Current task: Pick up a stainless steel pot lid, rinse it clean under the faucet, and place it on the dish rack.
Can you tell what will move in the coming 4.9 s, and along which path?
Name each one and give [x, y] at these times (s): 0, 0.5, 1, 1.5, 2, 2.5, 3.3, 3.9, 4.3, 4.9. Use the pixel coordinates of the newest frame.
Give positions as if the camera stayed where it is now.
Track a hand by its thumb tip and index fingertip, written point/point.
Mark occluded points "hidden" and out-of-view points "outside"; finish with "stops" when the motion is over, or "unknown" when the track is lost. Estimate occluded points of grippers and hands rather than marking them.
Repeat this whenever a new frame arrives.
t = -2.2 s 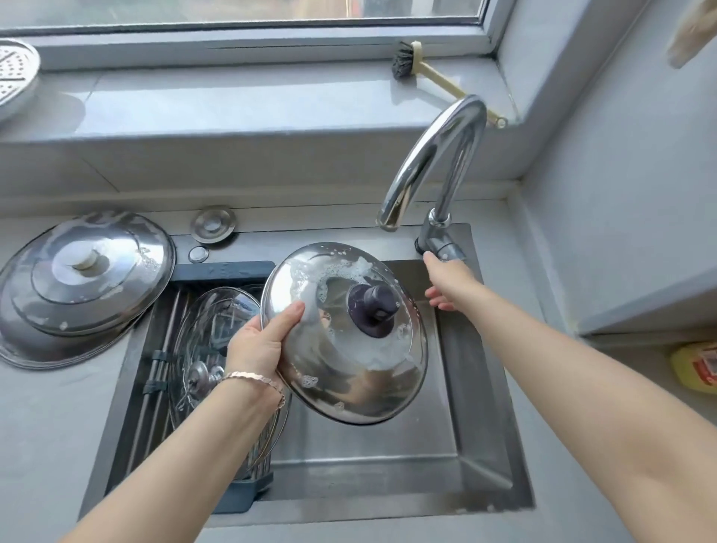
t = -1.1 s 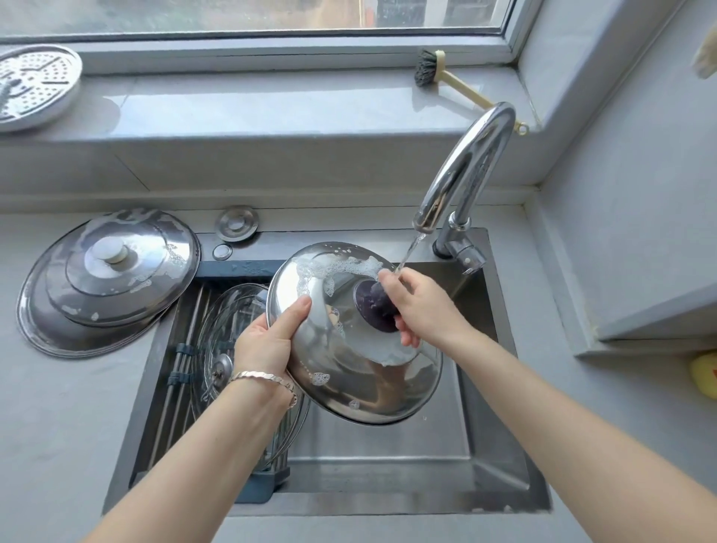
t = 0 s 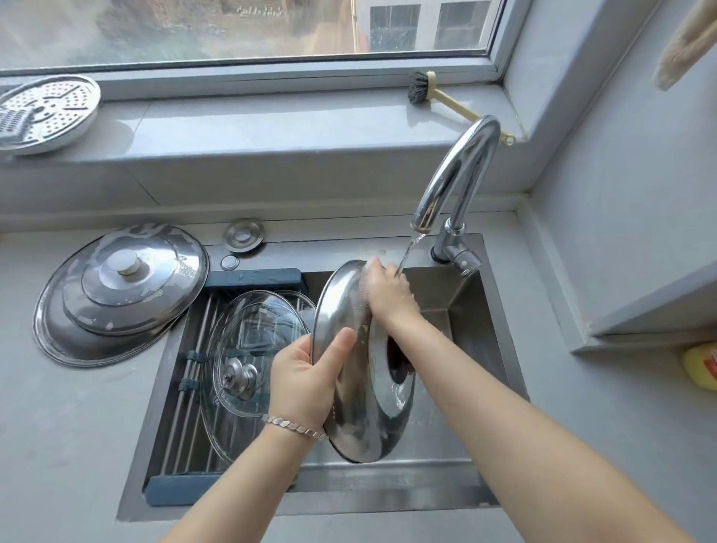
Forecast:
steel and glass pot lid with dark purple knob: [364, 360] [363, 348] [366, 350] [368, 318] [337, 300] [323, 305] [311, 309] [339, 326] [372, 379] [346, 331]
left hand: [347, 324]/[342, 347] [302, 292]/[321, 342] [331, 294]/[328, 356] [296, 278]/[315, 319] [256, 273]/[282, 296] [248, 283]/[272, 311] [228, 292]/[252, 321] [236, 276]/[296, 279] [297, 291]/[322, 330] [289, 282]/[309, 301]
right hand: [368, 260]/[373, 266] [321, 276]/[330, 243] [354, 242]/[337, 249] [314, 285]/[335, 240] [303, 340]/[305, 291] [359, 302]/[373, 284] [365, 305]/[377, 305] [403, 267]/[390, 269] [390, 258]/[380, 289] [378, 406]/[374, 340]

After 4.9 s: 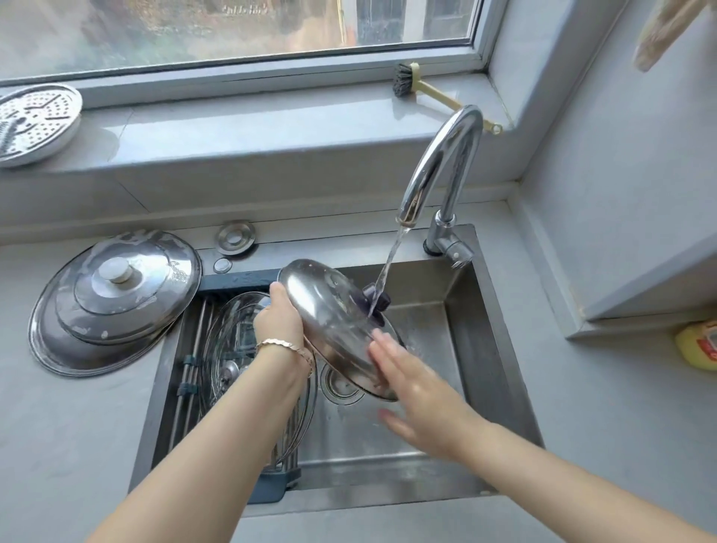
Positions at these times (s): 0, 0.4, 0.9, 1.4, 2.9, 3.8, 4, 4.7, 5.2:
steel and glass pot lid with dark purple knob: [339, 328] [437, 350] [414, 349] [402, 352] [357, 345] [401, 372] [375, 348] [349, 293] [356, 342]
left hand: [279, 282]/[301, 300] [351, 287]/[384, 304] [321, 323]/[357, 342] [307, 324]/[324, 327] [266, 312]/[269, 345] [305, 321]/[308, 364] [289, 311]/[284, 360] [268, 264]/[292, 289] [293, 299]/[297, 245]
right hand: [373, 401]/[366, 335] [469, 305]/[451, 294] [490, 333]/[479, 333] [337, 404]/[335, 332] [356, 332]/[384, 289] [325, 361]/[326, 301] [383, 315]/[405, 277] [317, 411]/[294, 362] [412, 349]/[423, 326]

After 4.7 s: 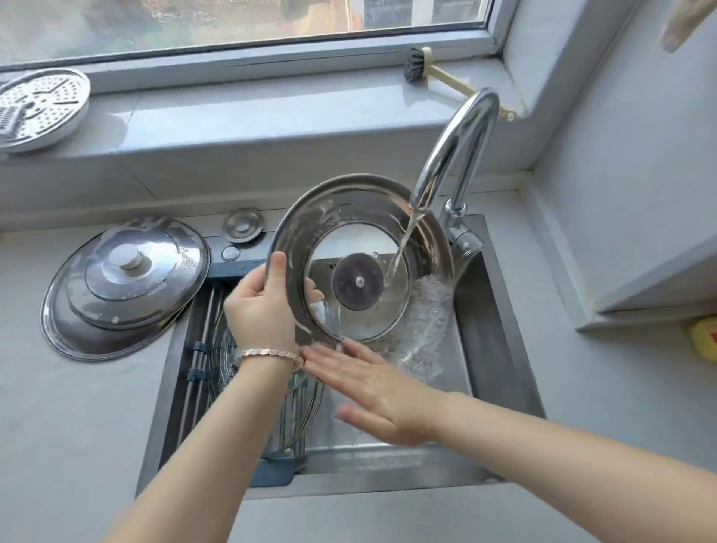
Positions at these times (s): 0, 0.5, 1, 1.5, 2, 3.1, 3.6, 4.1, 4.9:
steel and glass pot lid with dark purple knob: [361, 280] [368, 329] [441, 373] [403, 333] [413, 340] [394, 308] [344, 343] [385, 344] [376, 345]
left hand: [280, 250]/[304, 275] [305, 285]/[309, 232] [354, 423]/[379, 413] [325, 352]/[335, 327] [374, 315]/[360, 310] [318, 341]/[344, 341] [266, 340]/[277, 352] [375, 277]/[370, 309] [364, 273]/[351, 307]
right hand: [329, 397]/[305, 349] [421, 338]/[432, 316] [508, 342]/[505, 344] [470, 297]/[459, 280] [469, 362]/[459, 358] [442, 221]/[435, 237] [423, 303]/[409, 310] [435, 353]/[426, 359] [429, 252]/[441, 244]

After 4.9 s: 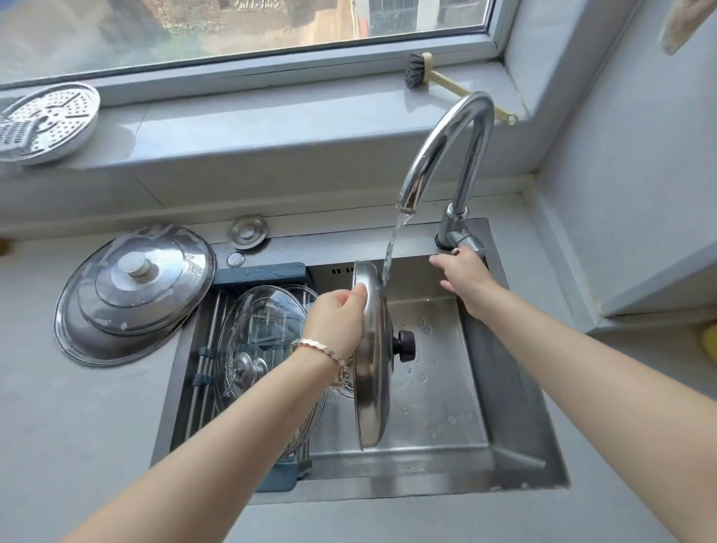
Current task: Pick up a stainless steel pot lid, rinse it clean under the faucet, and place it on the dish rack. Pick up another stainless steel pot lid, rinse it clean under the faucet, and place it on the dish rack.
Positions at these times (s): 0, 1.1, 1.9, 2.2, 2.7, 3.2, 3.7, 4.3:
steel and glass pot lid with dark purple knob: [374, 352] [382, 376] [342, 370] [273, 359] [250, 342] stops
steel pot lid with white knob: [146, 279] [146, 279] [146, 279] [146, 279] [146, 279] [145, 279] [139, 271] [197, 237]
left hand: [363, 280]/[349, 314] [282, 401]/[291, 400] [211, 409]/[219, 413] [165, 409]/[172, 411] [149, 395]/[160, 397] [126, 314]/[130, 324] [127, 281]/[143, 296] [120, 227]/[105, 213]
right hand: [430, 257]/[443, 248] [394, 352]/[404, 346] [348, 328]/[360, 335] [237, 332]/[254, 319] [201, 337]/[225, 312] [169, 298]/[180, 292] [218, 298]/[223, 301] [348, 295]/[342, 297]

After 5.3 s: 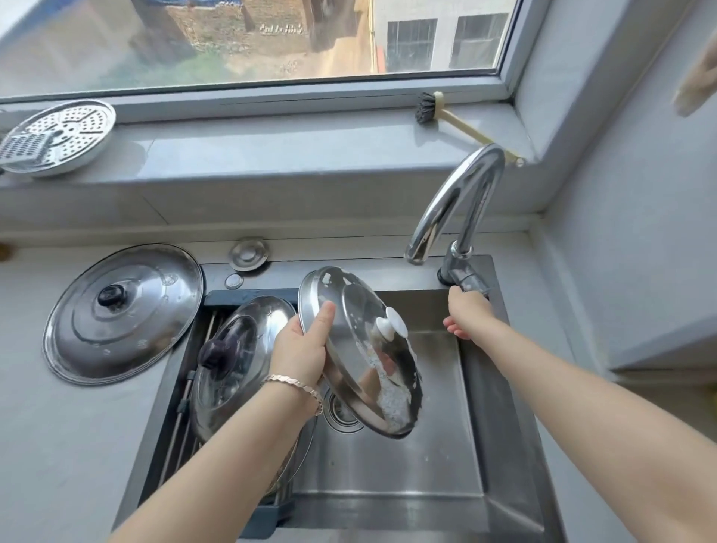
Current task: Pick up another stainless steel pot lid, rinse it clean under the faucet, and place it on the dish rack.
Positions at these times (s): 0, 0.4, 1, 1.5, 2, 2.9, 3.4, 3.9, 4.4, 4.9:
steel pot lid with white knob: [361, 349] [359, 338] [341, 324] [344, 333] [333, 329] [361, 347] [357, 359] [357, 365] [381, 377] [370, 383]
left hand: [334, 298]/[341, 313] [327, 290]/[334, 301] [313, 288]/[323, 307] [300, 303]/[312, 315] [291, 306]/[303, 320] [313, 320]/[323, 325] [302, 327]/[312, 330] [318, 335]/[325, 341] [299, 318]/[341, 343] [293, 325]/[327, 366]
right hand: [455, 290]/[449, 310] [461, 305]/[455, 319] [362, 325]/[374, 322] [378, 316]/[388, 310] [356, 365]/[370, 313] [407, 331]/[398, 306] [385, 300]/[403, 338] [407, 304]/[400, 336] [308, 345]/[309, 299] [339, 281]/[354, 259]

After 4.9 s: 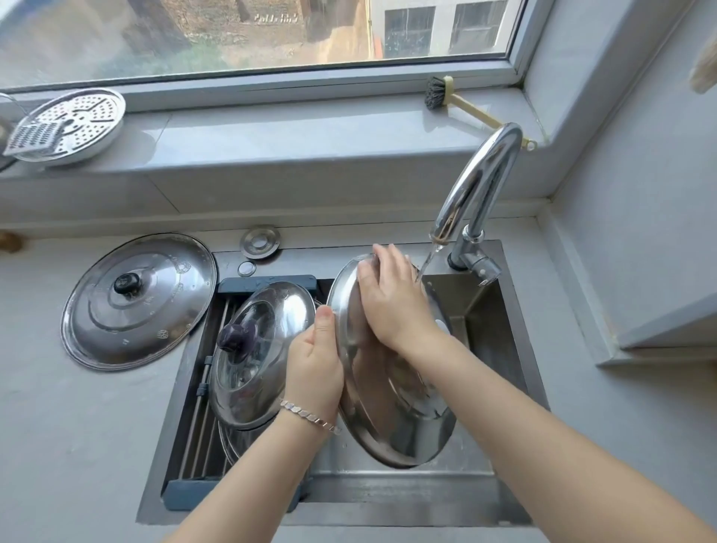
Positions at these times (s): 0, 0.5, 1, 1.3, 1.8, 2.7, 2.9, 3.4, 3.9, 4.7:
steel pot lid with white knob: [392, 358] [381, 351] [387, 334] [393, 347] [371, 319] [440, 372] [412, 368] [425, 370] [428, 383] [394, 345]
left hand: [319, 302]/[352, 341] [318, 293]/[340, 349] [330, 276]/[341, 319] [358, 287]/[361, 328] [304, 278]/[325, 305] [344, 335]/[368, 361] [318, 343]/[340, 354] [323, 334]/[340, 364] [322, 342]/[333, 376] [340, 308]/[346, 309]
right hand: [360, 260]/[372, 240] [411, 266]/[400, 289] [358, 275]/[358, 241] [404, 236]/[384, 259] [369, 382]/[370, 330] [502, 360]/[498, 354] [465, 345]/[500, 306] [393, 374]/[391, 313] [383, 347]/[388, 288] [441, 372]/[433, 369]

